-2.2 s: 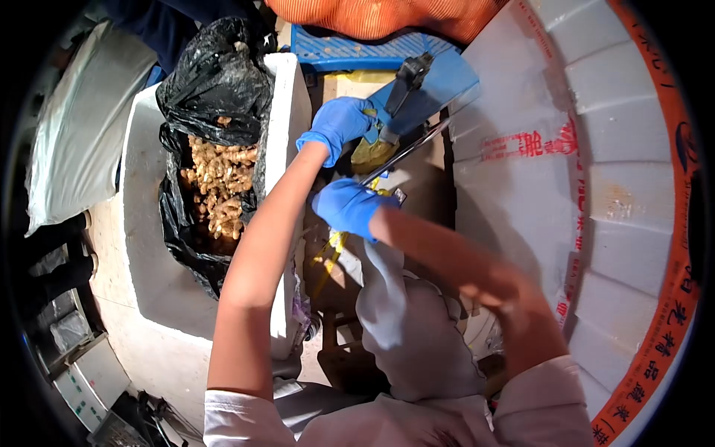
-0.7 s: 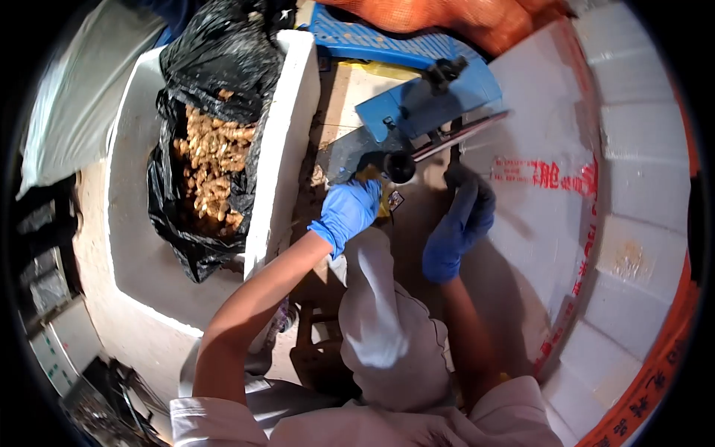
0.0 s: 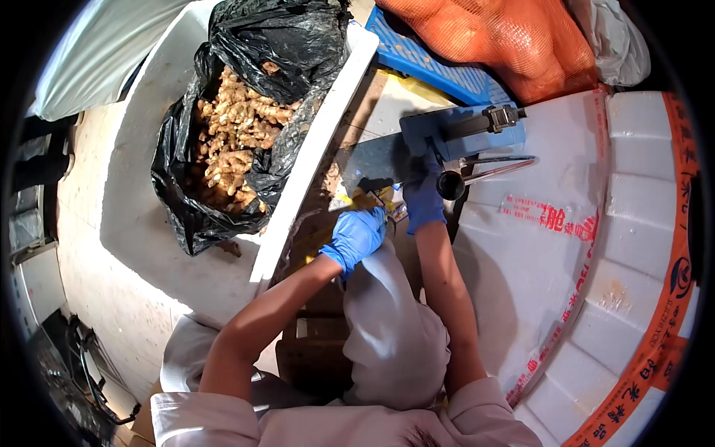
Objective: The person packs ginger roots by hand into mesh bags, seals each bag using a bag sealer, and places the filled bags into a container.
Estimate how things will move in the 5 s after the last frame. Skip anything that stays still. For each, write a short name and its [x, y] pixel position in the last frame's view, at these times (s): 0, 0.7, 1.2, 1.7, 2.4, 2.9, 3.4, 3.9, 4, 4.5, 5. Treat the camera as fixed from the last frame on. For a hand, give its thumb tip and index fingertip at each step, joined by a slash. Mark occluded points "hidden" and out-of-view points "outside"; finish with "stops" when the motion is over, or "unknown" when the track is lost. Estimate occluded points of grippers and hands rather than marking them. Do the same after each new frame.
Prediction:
yellow mesh bag of ginger: [362, 202] [357, 200] [370, 217] [379, 205] [395, 220] [392, 209] [428, 194] [408, 159] [409, 157] [413, 182] [415, 206]
left hand: [383, 221]/[375, 218] [371, 220]/[362, 218] [383, 198]/[381, 191] [380, 179]/[382, 179] [402, 241]/[426, 181] [385, 188]/[380, 185] [423, 182]/[425, 174] [430, 136]/[426, 129] [428, 138]/[426, 131] [430, 139]/[430, 131] [441, 184]/[444, 179]
right hand: [428, 150]/[425, 148] [411, 183]/[411, 178] [381, 221]/[387, 186] [384, 186]/[365, 178] [369, 222]/[377, 196] [411, 219]/[404, 201] [408, 229]/[394, 229] [497, 209]/[497, 203] [486, 198]/[480, 193] [433, 159]/[423, 151] [408, 181]/[407, 172]

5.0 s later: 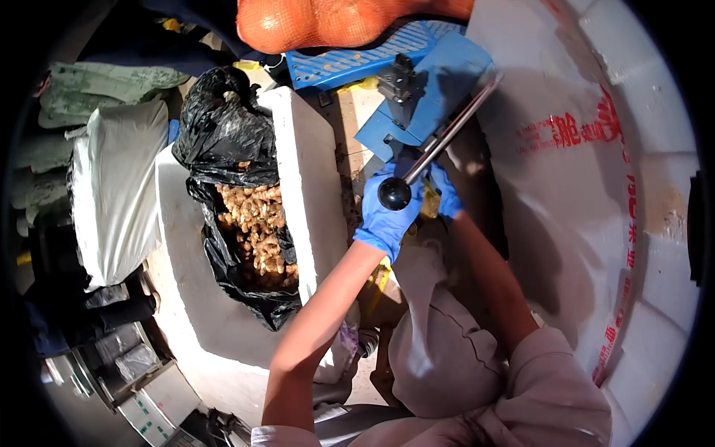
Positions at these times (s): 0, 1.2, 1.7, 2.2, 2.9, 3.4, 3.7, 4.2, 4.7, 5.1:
yellow mesh bag of ginger: [428, 201] [409, 186] [401, 151] [402, 177] [395, 175] [409, 199] [417, 215] [390, 336] outside hidden
blue bag sealer with lever: [425, 98] [425, 98] [425, 98] [434, 92] [430, 85] [436, 87] [429, 90] stops
small blue and white label: hidden [441, 204] [423, 179] [398, 147] [397, 145] [395, 175] [392, 203] [382, 286] hidden hidden
left hand: [418, 178]/[418, 170] [400, 181]/[394, 171] [383, 138]/[380, 131] [386, 137]/[382, 133] [386, 132]/[374, 137] [395, 166]/[391, 146] [408, 195]/[402, 196] [373, 412]/[396, 386] unknown
right hand: [420, 175]/[415, 166] [438, 208]/[427, 213] [418, 220]/[421, 175] [351, 239]/[351, 240] [358, 230]/[358, 229] [376, 214]/[373, 185] [483, 214]/[481, 202] [406, 329]/[410, 305] unknown

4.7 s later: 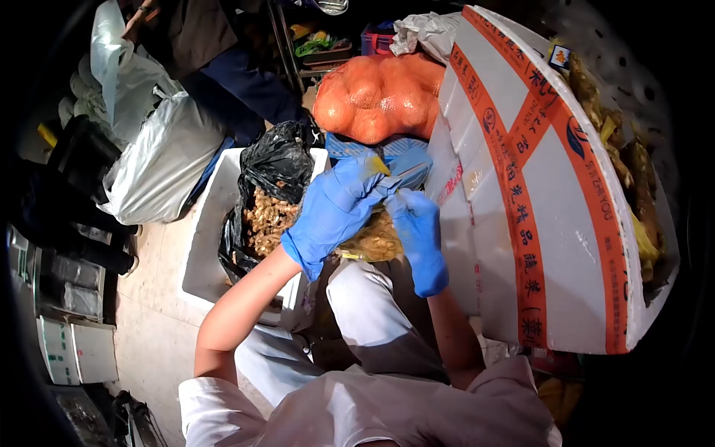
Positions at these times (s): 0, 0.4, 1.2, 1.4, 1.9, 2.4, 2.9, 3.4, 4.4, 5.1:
yellow mesh bag of ginger: [372, 235] [655, 170] [664, 197] [667, 206] hidden hidden hidden hidden hidden hidden
empty yellow mesh bag: hidden hidden hidden hidden hidden [335, 268] [335, 268] [335, 268] [240, 244] [264, 217]
small blue and white label: hidden hidden hidden hidden hidden [275, 229] [363, 250] hidden hidden hidden
right hand: [383, 203]/[383, 197] [433, 264]/[440, 249] [408, 292]/[399, 284] [404, 284]/[396, 276] [388, 294]/[381, 282] [324, 230]/[316, 220] [367, 239]/[371, 240] [363, 245]/[368, 244] [272, 283]/[270, 277] [247, 199]/[238, 207]

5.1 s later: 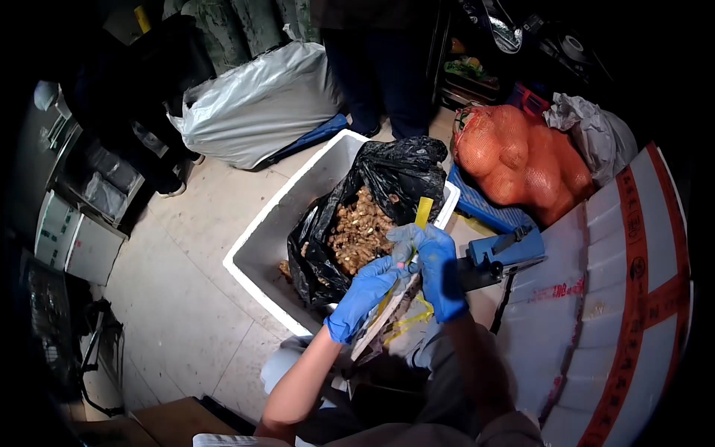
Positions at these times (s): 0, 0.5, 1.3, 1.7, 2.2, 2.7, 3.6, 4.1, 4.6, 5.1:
empty yellow mesh bag: [408, 251] [376, 256] [400, 253] [371, 241] [387, 243] [396, 241] [402, 261] [396, 257] [387, 261] [398, 252]
left hand: [402, 266]/[408, 268] [376, 243]/[380, 240] [387, 253]/[392, 250] [371, 241]/[370, 232] [384, 244]/[383, 232] [390, 254]/[384, 240] [404, 266]/[403, 256] [399, 267]/[402, 251] [376, 251]/[380, 248] [387, 253]/[388, 251]
right hand: [420, 232]/[400, 235] [382, 266]/[380, 262] [434, 257]/[423, 251] [370, 251]/[371, 253] [391, 249]/[393, 257] [403, 237]/[398, 238] [401, 242]/[395, 235] [392, 237]/[385, 236] [388, 256]/[391, 260] [396, 251]/[398, 252]

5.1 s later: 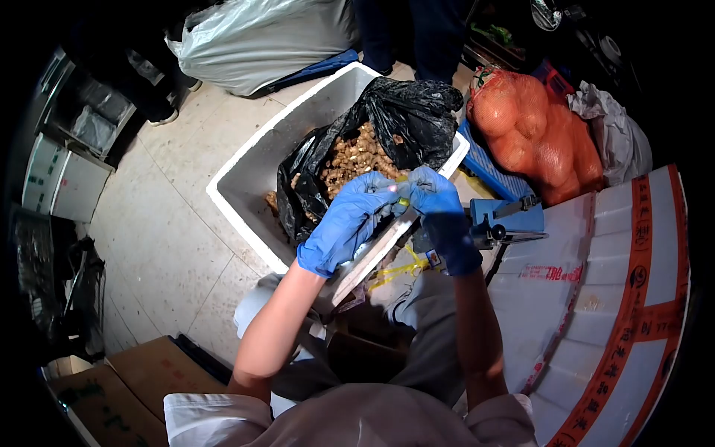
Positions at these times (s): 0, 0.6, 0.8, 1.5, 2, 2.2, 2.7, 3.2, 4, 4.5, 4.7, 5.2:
empty yellow mesh bag: [402, 192] [402, 192] [396, 187] [383, 199] [381, 201] [367, 203] [369, 200] [404, 202] [396, 201] [388, 201] stops
left hand: [393, 189]/[394, 186] [398, 183]/[397, 185] [397, 190]/[394, 184] [362, 166]/[365, 171] [353, 180]/[359, 172] [349, 175]/[361, 174] [345, 177]/[354, 172] [379, 202]/[369, 194] [381, 198]/[378, 190] [372, 189]/[371, 185] [363, 190]/[361, 184] [374, 186]/[378, 180]
right hand: [404, 189]/[405, 190] [407, 186]/[401, 183] [406, 186]/[397, 185] [385, 202]/[379, 200] [415, 185]/[397, 187] [380, 205]/[386, 204] [386, 198]/[381, 184] [423, 186]/[411, 182] [406, 213]/[402, 186] [409, 205]/[406, 190] [403, 211]/[399, 193] [406, 196]/[391, 183]

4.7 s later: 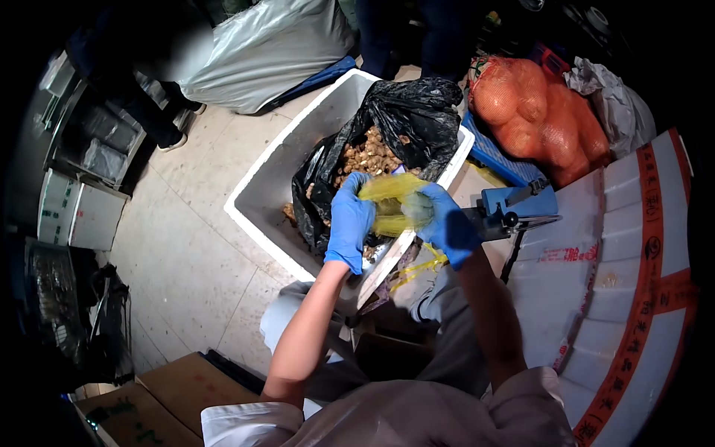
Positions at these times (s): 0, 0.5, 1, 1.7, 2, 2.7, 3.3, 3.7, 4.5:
empty yellow mesh bag: [394, 203] [394, 203] [406, 205] [391, 246] [387, 270] [343, 222] [226, 226] [199, 271] [243, 265]
small blue and white label: hidden hidden hidden [402, 244] [421, 266] [365, 178] [213, 183] [186, 245] [232, 250]
left hand: [374, 192]/[371, 187] [383, 188]/[386, 182] [387, 198]/[402, 193] [413, 261]/[422, 217] [421, 282]/[428, 273] [370, 174]/[372, 179] [222, 177]/[225, 170] [187, 240]/[190, 238] [234, 247]/[234, 246]
right hand: [414, 209]/[409, 191] [415, 194]/[399, 183] [425, 190]/[409, 174] [406, 210]/[389, 203] [359, 254]/[340, 250] [349, 257]/[351, 249] [363, 245]/[364, 242] [307, 249]/[294, 235] [314, 208]/[309, 193]

